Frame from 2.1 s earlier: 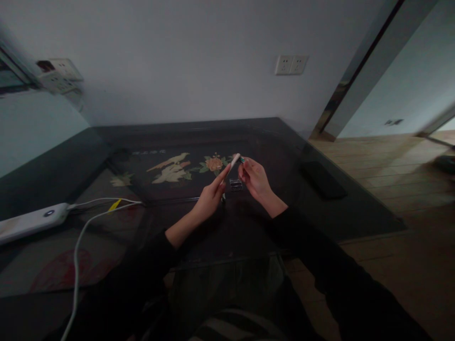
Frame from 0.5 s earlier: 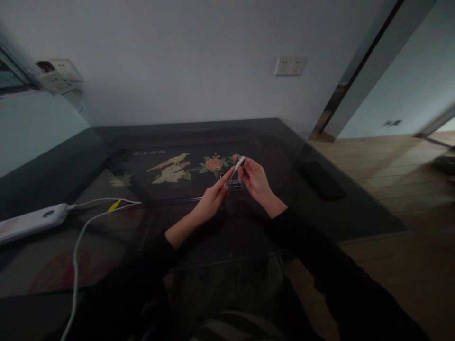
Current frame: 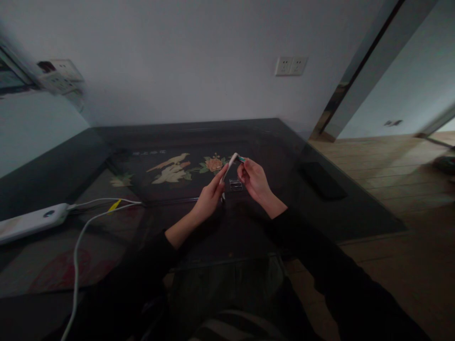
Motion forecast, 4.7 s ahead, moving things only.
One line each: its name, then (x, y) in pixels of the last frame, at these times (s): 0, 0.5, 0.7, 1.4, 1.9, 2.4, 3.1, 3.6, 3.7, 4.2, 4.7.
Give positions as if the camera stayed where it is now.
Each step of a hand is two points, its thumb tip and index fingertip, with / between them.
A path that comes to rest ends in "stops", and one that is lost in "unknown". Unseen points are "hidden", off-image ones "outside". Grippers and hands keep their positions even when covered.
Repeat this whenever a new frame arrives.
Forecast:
right hand: (244, 159)/(242, 171) (243, 159)/(241, 171) (243, 159)/(236, 166) (243, 160)/(238, 168) (244, 160)/(236, 164) (244, 160)/(235, 163) (244, 160)/(239, 167) (244, 160)/(234, 162) (244, 160)/(234, 161) (244, 160)/(238, 168) (243, 161)/(237, 166)

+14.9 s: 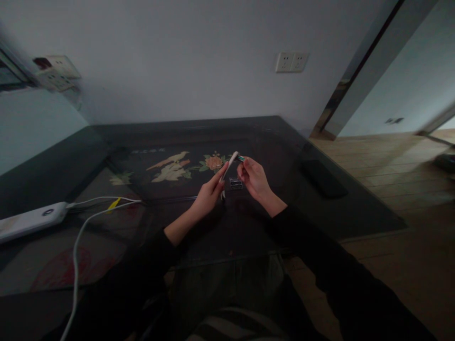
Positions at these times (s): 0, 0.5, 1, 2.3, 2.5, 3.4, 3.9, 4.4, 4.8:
right hand: (244, 158)/(241, 168) (244, 157)/(236, 162) (243, 158)/(238, 166) (243, 158)/(238, 166) (243, 158)/(236, 164) (243, 158)/(240, 167) (243, 157)/(235, 161) (244, 157)/(234, 164) (244, 156)/(242, 170)

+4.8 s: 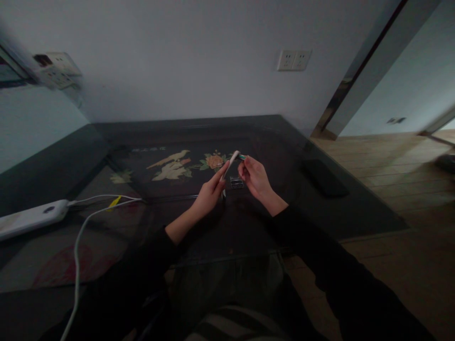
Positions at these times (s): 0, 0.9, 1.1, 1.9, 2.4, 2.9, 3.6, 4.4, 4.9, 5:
white toothbrush: (230, 163) (224, 169) (224, 169) (219, 167) (217, 166) (221, 169) (219, 171) (220, 170) (227, 167) (227, 167)
small metal nail clipper: (242, 157) (220, 177) (220, 178) (220, 175) (220, 174) (222, 175) (222, 176) (221, 176) (238, 160) (238, 159)
left hand: (225, 182)/(226, 163) (222, 182)/(223, 178) (220, 182)/(220, 181) (222, 181)/(223, 176) (223, 180)/(221, 175) (220, 179)/(218, 178) (222, 182)/(223, 179) (223, 180)/(222, 177) (225, 181)/(228, 177) (226, 182)/(228, 169)
right hand: (245, 156)/(243, 169) (220, 177)/(219, 182) (219, 178)/(219, 183) (222, 173)/(220, 182) (222, 176)/(224, 178) (224, 175)/(229, 179) (224, 175)/(215, 180) (224, 175)/(218, 179) (238, 159)/(234, 164) (239, 158)/(235, 163)

